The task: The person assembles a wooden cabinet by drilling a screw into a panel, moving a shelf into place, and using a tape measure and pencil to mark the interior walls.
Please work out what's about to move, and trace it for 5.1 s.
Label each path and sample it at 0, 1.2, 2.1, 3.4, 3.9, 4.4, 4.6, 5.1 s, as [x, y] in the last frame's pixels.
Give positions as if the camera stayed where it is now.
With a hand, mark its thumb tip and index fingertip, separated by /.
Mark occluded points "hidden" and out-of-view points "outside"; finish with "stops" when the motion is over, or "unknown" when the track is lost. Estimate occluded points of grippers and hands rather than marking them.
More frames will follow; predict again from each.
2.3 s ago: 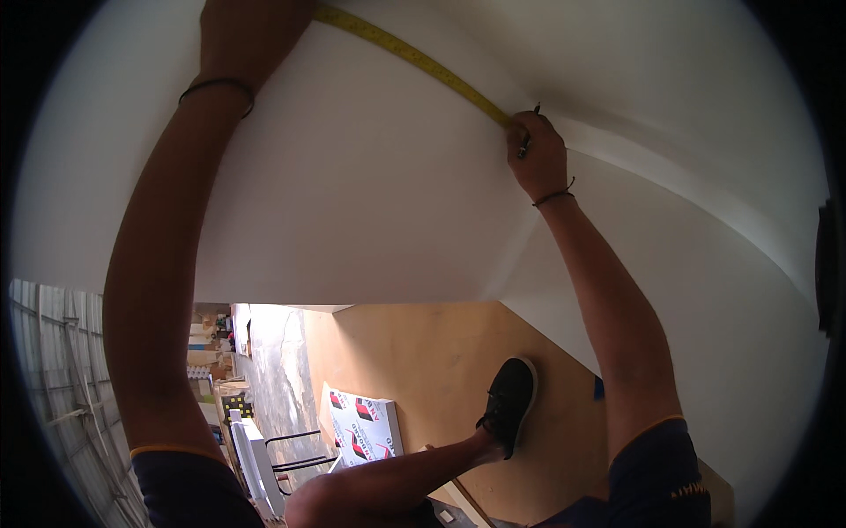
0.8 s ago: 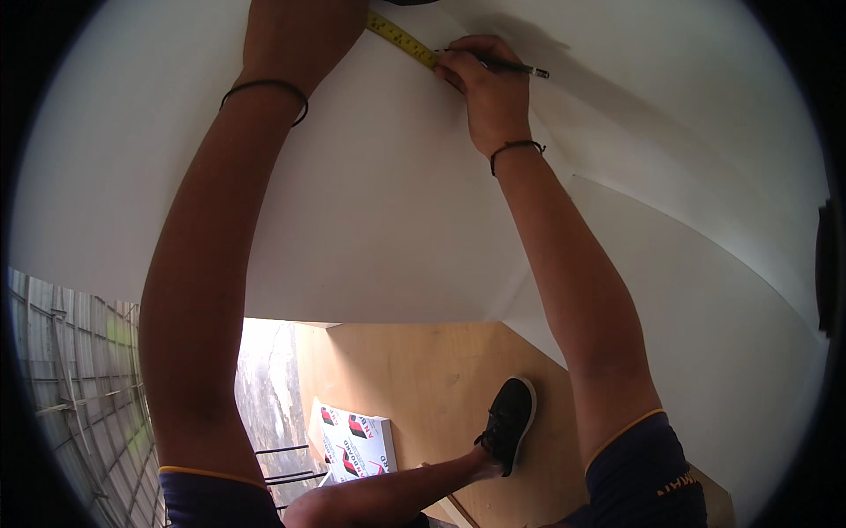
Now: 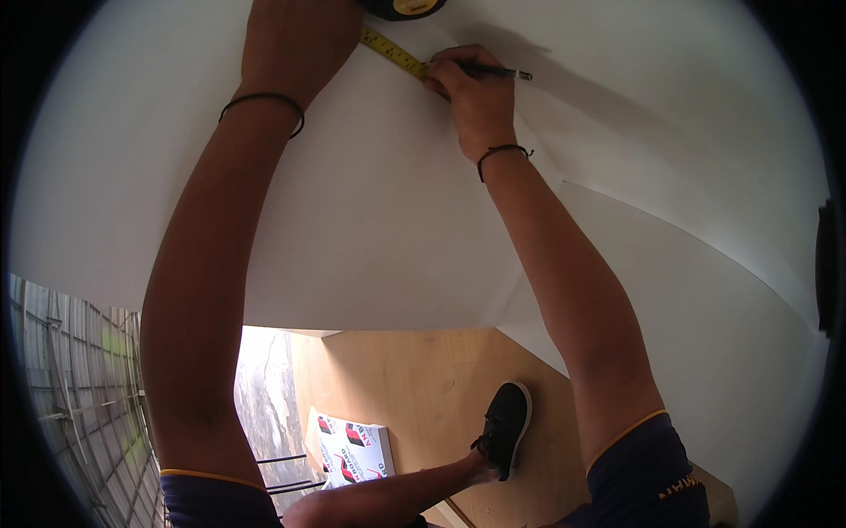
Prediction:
black and yellow tape measure: [403, 7] [412, 25] [416, 22] [426, 43] [432, 34] [440, 33] stops
black pencil: [486, 69] [480, 74] [456, 111] [450, 119] [453, 113] [456, 110] [464, 112] [487, 103]
left hand: outside [347, 22]/[355, 9] [348, 19]/outside [367, 23]/[378, 10] [374, 29]/[373, 19] [389, 35]/[388, 10] [390, 36]/[390, 12] [387, 27]/[382, 22]
right hand: [435, 63]/[435, 63] [433, 64]/[432, 60] [436, 90]/[432, 73] [439, 110]/[438, 91] [437, 95]/[440, 79] [439, 93]/[445, 73] [442, 92]/[445, 78] [452, 79]/[454, 76]

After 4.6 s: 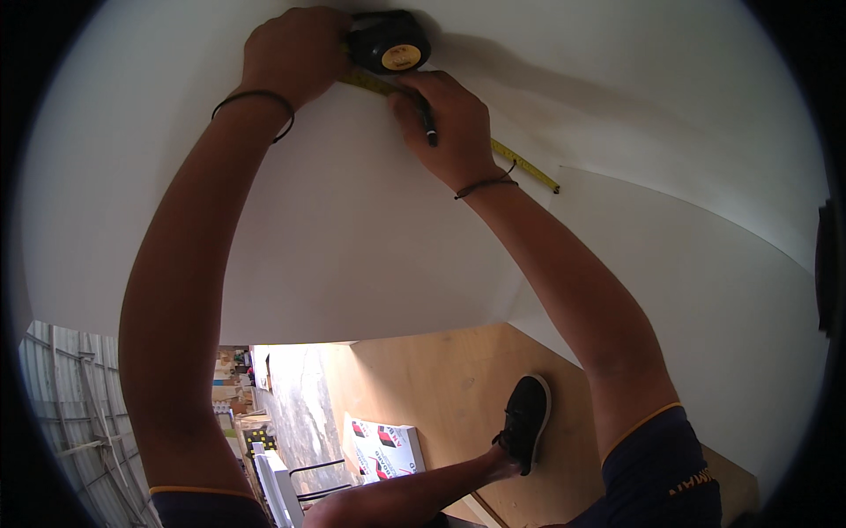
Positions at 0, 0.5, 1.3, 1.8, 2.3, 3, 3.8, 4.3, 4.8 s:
black and yellow tape measure: [390, 44] [392, 41] [394, 41] [392, 44] [392, 46] [391, 44] [528, 328] outside outside
black pencil: [426, 115] [445, 102] [438, 88] [436, 87] [438, 87] [436, 86] [663, 370] outside outside
left hand: [341, 56]/[338, 33] [334, 49]/[330, 44] [337, 51]/[333, 44] [341, 53]/[338, 44] [339, 48]/[342, 29] [335, 48]/[340, 33] [452, 222]/[450, 202] outside outside
right hand: [400, 100]/[401, 86] [404, 86]/[407, 82] [392, 84]/[399, 80] [393, 85]/[398, 82] [392, 87]/[397, 82] [391, 84]/[395, 80] [633, 388]/[660, 284] outside outside

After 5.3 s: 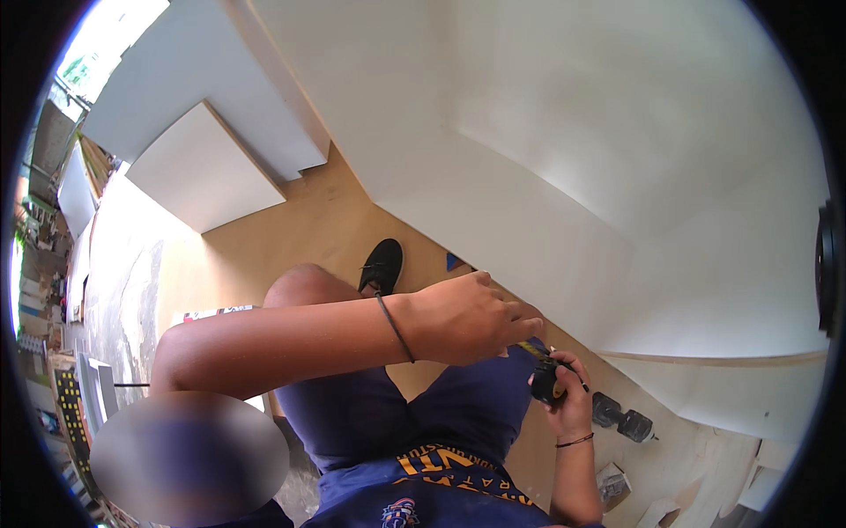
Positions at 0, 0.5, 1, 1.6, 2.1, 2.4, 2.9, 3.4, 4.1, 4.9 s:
black and yellow tape measure: [546, 381] [558, 412] [558, 422] stops
black pencil: [572, 372] [566, 407] [564, 428] [645, 457] hidden hidden hidden hidden hidden hidden
small cardboard box of hardware: [612, 486] [612, 486] [612, 486] [612, 486] [612, 486] [612, 486] [608, 486] [577, 487] stops
left hand: [502, 352]/[537, 321] [516, 359]/[556, 330] [478, 326]/[515, 296] [478, 309]/[517, 277] [483, 300]/[510, 267] [474, 294]/[494, 258] [400, 220]/[414, 190] [394, 224]/[400, 197] [394, 220]/[405, 197] [418, 231]/[429, 201]
right hand: [565, 364]/[555, 357] [559, 396]/[561, 404] [542, 415]/[563, 417] [638, 459]/[646, 456] unknown

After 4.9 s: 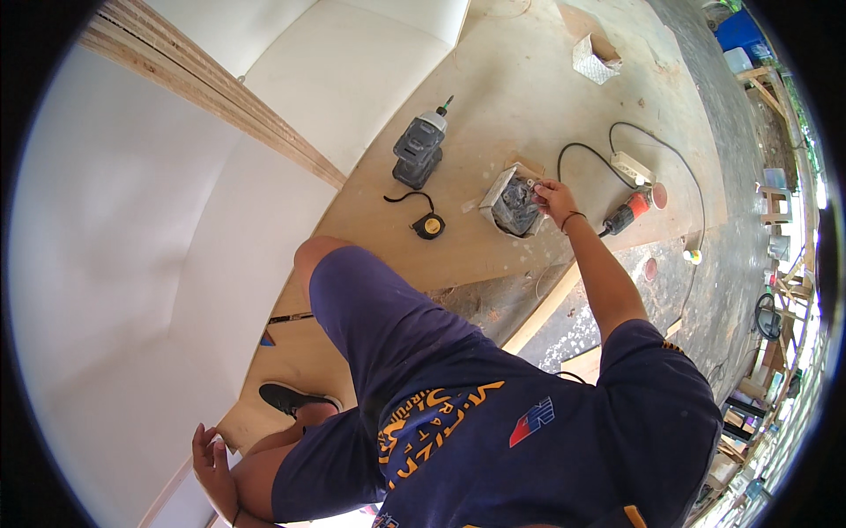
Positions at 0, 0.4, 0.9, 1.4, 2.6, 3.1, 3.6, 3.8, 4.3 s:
small metal fasteners: [534, 186] [530, 192] [517, 183] hidden hidden hidden hidden [309, 417] [312, 419]
left hand: [216, 441]/[200, 424] [222, 446]/[204, 425] [274, 416]/[266, 396] [337, 373]/[357, 386] [280, 412]/[296, 418] [285, 417]/[303, 424] [286, 410]/[302, 414] stops
right hand: [534, 188]/[533, 187] [532, 195]/[532, 190] [509, 187]/[514, 181] [435, 230]/[429, 217] [528, 188]/[524, 182] [523, 206]/[521, 205] [529, 201]/[528, 198] [527, 191]/[530, 188] [529, 182]/[531, 180]

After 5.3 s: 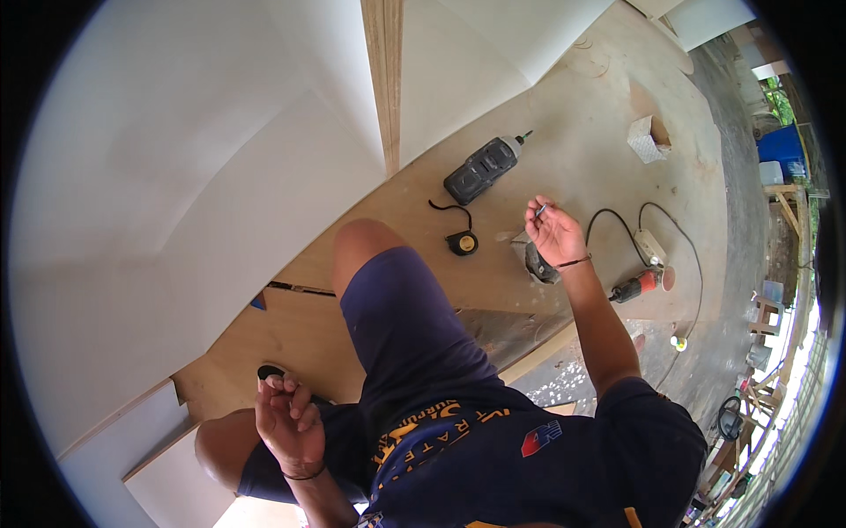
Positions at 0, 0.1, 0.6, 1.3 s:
small metal fasteners: hidden hidden [331, 378] [206, 455]
small metal fasteners: [539, 213] [523, 217] [323, 372] [206, 455]
left hand: [258, 384]/[274, 385] [257, 388]/[273, 387] [294, 359]/[329, 357] [182, 442]/[183, 428]
right hand: [550, 210]/[539, 199] [533, 210]/[518, 195] [352, 384]/[312, 362] [455, 160]/[480, 152]

